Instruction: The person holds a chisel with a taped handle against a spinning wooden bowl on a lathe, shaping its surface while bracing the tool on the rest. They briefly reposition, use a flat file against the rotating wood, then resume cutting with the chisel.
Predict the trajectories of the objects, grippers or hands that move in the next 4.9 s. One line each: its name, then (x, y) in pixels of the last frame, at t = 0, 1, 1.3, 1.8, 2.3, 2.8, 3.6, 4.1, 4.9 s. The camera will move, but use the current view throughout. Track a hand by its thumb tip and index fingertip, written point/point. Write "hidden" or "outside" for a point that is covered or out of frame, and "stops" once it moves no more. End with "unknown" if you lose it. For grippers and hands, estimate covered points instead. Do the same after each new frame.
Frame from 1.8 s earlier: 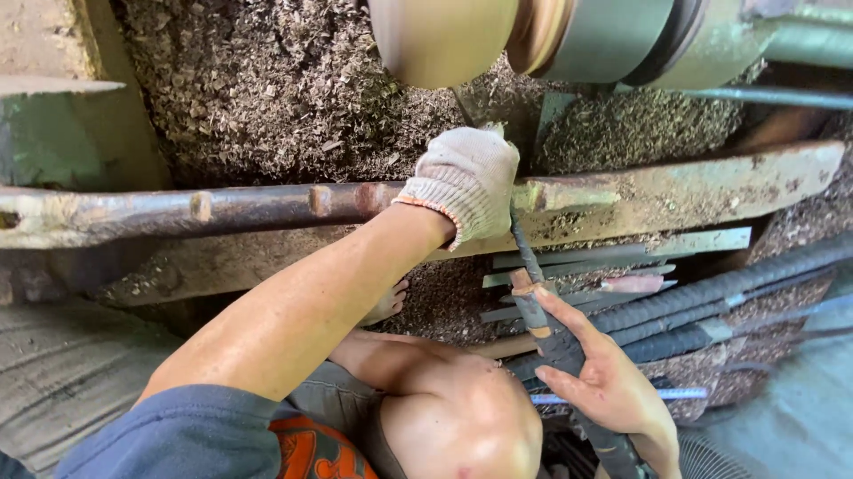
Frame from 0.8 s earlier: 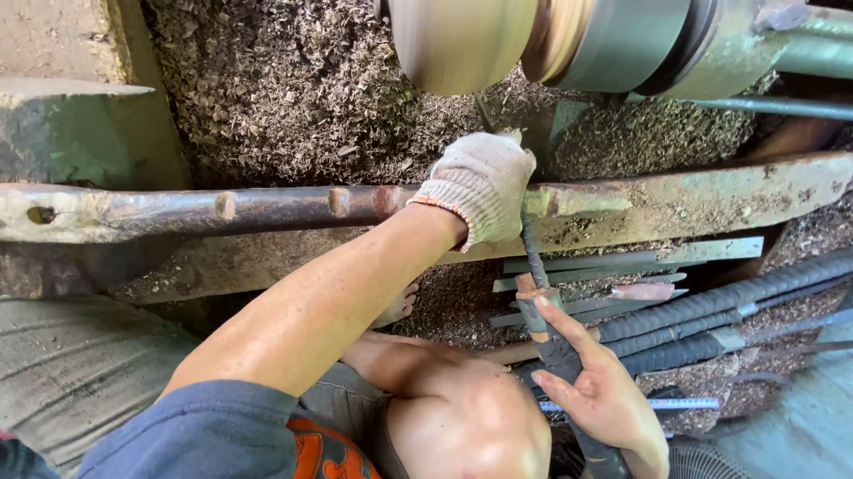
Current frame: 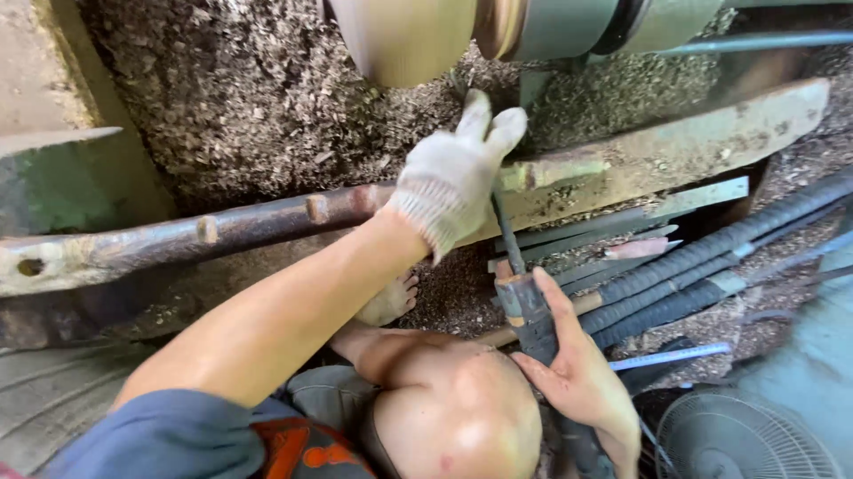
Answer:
long chisel with black taped handle: (537, 339) (610, 304) (601, 309) (582, 310) (572, 313) (615, 298) (603, 305) (583, 309) (571, 315)
left hand: (470, 184)/(507, 124) (511, 179)/(496, 162) (509, 172)/(496, 150) (503, 174)/(499, 157) (501, 169)/(497, 145) (513, 170)/(501, 154) (509, 174)/(499, 159) (506, 178)/(500, 157) (506, 184)/(496, 159)
right hand: (516, 356)/(540, 271) (600, 332)/(580, 260) (587, 337)/(570, 268) (570, 338)/(560, 274) (556, 338)/(552, 278) (610, 329)/(588, 262) (594, 332)/(575, 267) (571, 336)/(559, 276) (557, 337)/(546, 281)

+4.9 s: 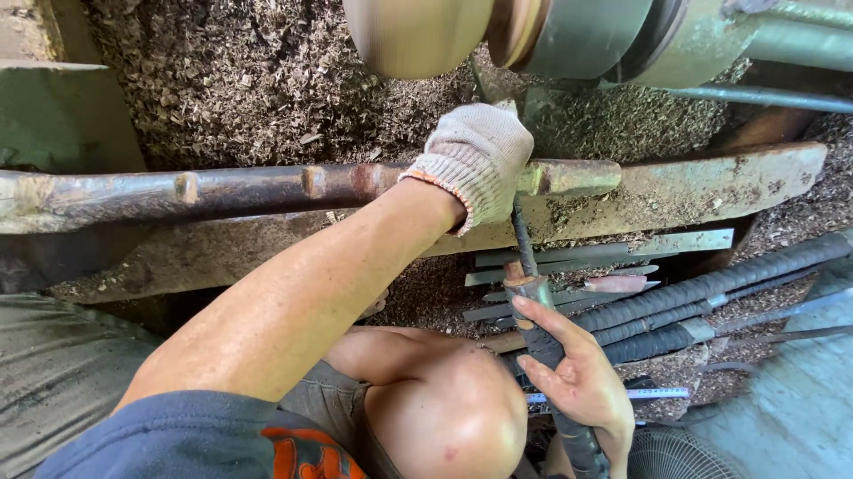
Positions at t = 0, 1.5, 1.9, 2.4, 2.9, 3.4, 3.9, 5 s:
long chisel with black taped handle: (541, 341) (559, 337) (601, 329) (569, 349) (525, 388) (518, 367) (512, 368) (510, 361)
left hand: (496, 197)/(489, 170) (500, 193)/(498, 171) (513, 185)/(505, 167) (507, 184)/(524, 140) (507, 187)/(510, 160) (489, 216)/(515, 161) (487, 223)/(517, 160) (492, 216)/(520, 162)
right hand: (524, 362)/(522, 302) (543, 363)/(538, 299) (587, 361)/(566, 291) (556, 392)/(555, 318) (497, 441)/(508, 355) (492, 412)/(506, 329) (488, 406)/(502, 327) (482, 399)/(501, 327)

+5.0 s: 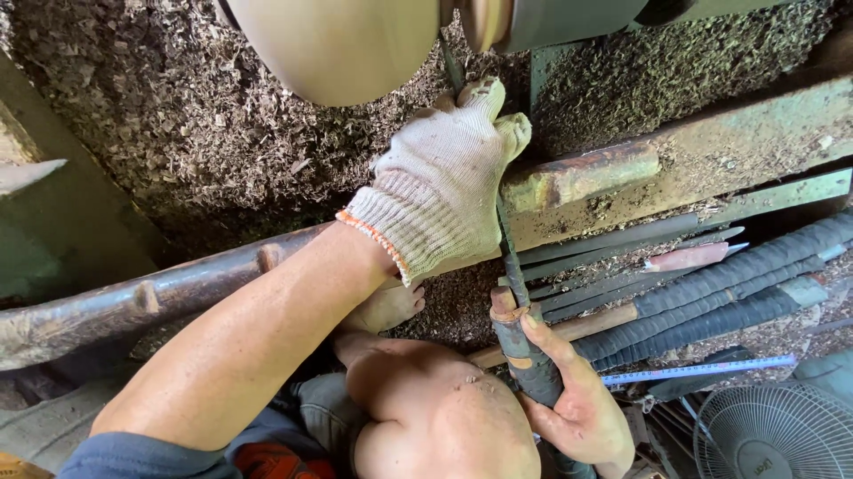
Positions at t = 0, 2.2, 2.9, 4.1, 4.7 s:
long chisel with black taped handle: (533, 370) (565, 407) (597, 374) (583, 358) (583, 357)
right hand: (516, 401)/(528, 323) (563, 442)/(582, 358) (591, 418)/(608, 301) (575, 394)/(605, 289) (573, 391)/(606, 287)

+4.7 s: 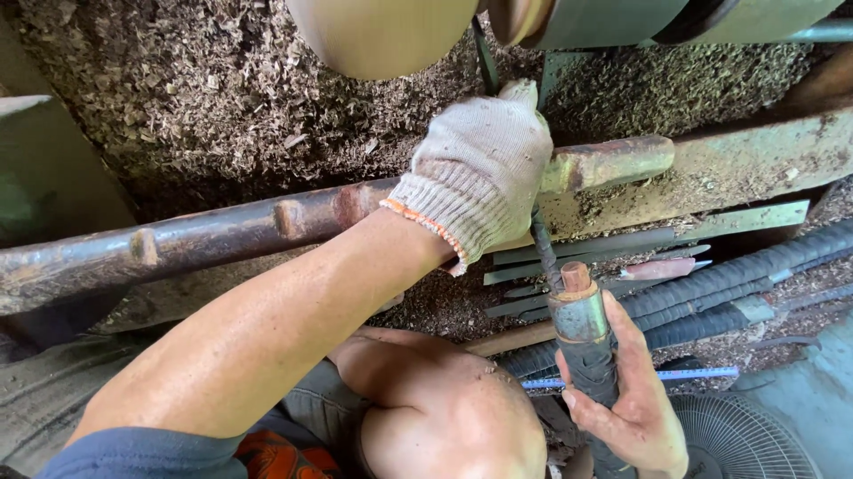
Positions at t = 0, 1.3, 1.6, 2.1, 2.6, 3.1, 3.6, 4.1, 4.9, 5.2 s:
long chisel with black taped handle: (590, 365) (598, 364) (589, 364) (637, 357) (698, 469) outside (645, 367) (665, 350) stops
flat dark metal file: (599, 307) (599, 307) (599, 307) (599, 307) (599, 307) (599, 307) (599, 307) (599, 307) (599, 307) (617, 300)
notched wooden tool rest bar: (220, 233) (220, 233) (220, 233) (220, 233) (220, 233) (220, 233) (245, 198) (246, 146) (224, 167) (257, 181)
left hand: (508, 185)/(506, 123) (512, 184)/(512, 144) (508, 183)/(508, 128) (517, 181)/(514, 153) (551, 53)/outside (421, 60)/outside (282, 257)/(242, 122) (284, 202)/(230, 128) (443, 209)/(448, 136) (476, 144)/(500, 111)
right hand: (571, 398)/(608, 299) (576, 401)/(614, 303) (569, 397)/(607, 298) (619, 400)/(634, 277) unknown

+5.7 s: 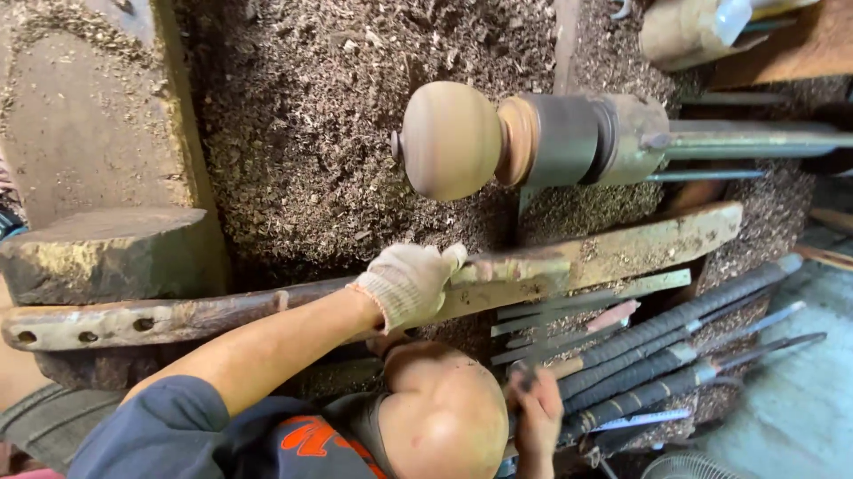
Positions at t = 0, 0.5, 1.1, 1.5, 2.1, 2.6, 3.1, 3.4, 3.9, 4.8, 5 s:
flat dark metal file: (530, 357) (482, 266) (480, 250) (481, 256) (470, 251) (464, 253) (463, 254) (462, 253) (493, 249) (457, 255) (455, 252)
left hand: (437, 286)/(449, 261) (485, 213)/(475, 224) (485, 194)/(491, 204) (489, 199)/(492, 206) (480, 196)/(485, 205) (479, 194)/(483, 207) (480, 195)/(483, 207) (479, 194)/(483, 205) (483, 196)/(488, 203) (472, 195)/(475, 201) (471, 194)/(475, 202)
right hand: (520, 388)/(522, 371) (483, 316)/(495, 284) (479, 298)/(492, 268) (478, 308)/(502, 277) (475, 311)/(484, 272) (466, 309)/(477, 276) (466, 309)/(477, 275) (465, 309)/(478, 274) (515, 303)/(516, 262) (464, 311)/(479, 274) (465, 312)/(480, 275)

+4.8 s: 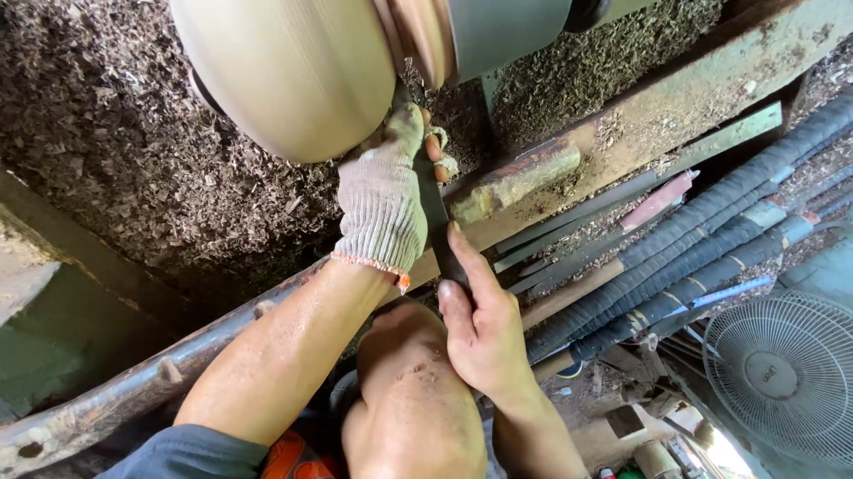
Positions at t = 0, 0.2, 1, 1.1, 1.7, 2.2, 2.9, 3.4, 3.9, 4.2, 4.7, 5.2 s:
long chisel with black taped handle: (674, 295) (674, 295) (674, 295) (674, 295) (674, 295) (674, 295) (674, 295) (659, 301) (595, 300) (590, 309) outside outside
flat dark metal file: (431, 200) (427, 203) (428, 224) (421, 226) outside (525, 366) outside outside (489, 467) stops
notched wooden tool rest bar: (256, 313) (256, 313) (256, 313) (256, 313) (256, 313) (256, 313) (183, 230) (204, 250) (239, 213) (226, 280) (163, 229) (176, 243)
left hand: (417, 110)/(428, 117) (414, 110)/(425, 119) (401, 115)/(405, 116) (399, 115)/(405, 121) (329, 211)/(274, 154) (315, 122)/(215, 77) (371, 301)/(374, 279) (273, 273)/(185, 201) (259, 263)/(243, 221) (170, 369)/(192, 267) (115, 322)/(148, 251) (171, 321)/(191, 287)
right hand: (447, 287)/(457, 230) (448, 288)/(457, 233) (432, 287)/(441, 235) (431, 287)/(439, 234) (494, 312)/(495, 289) (567, 263)/(559, 266) (531, 304)/(545, 287) (574, 314)/(621, 328) (532, 322)/(551, 326) (528, 332)/(551, 341) outside outside/(375, 435)

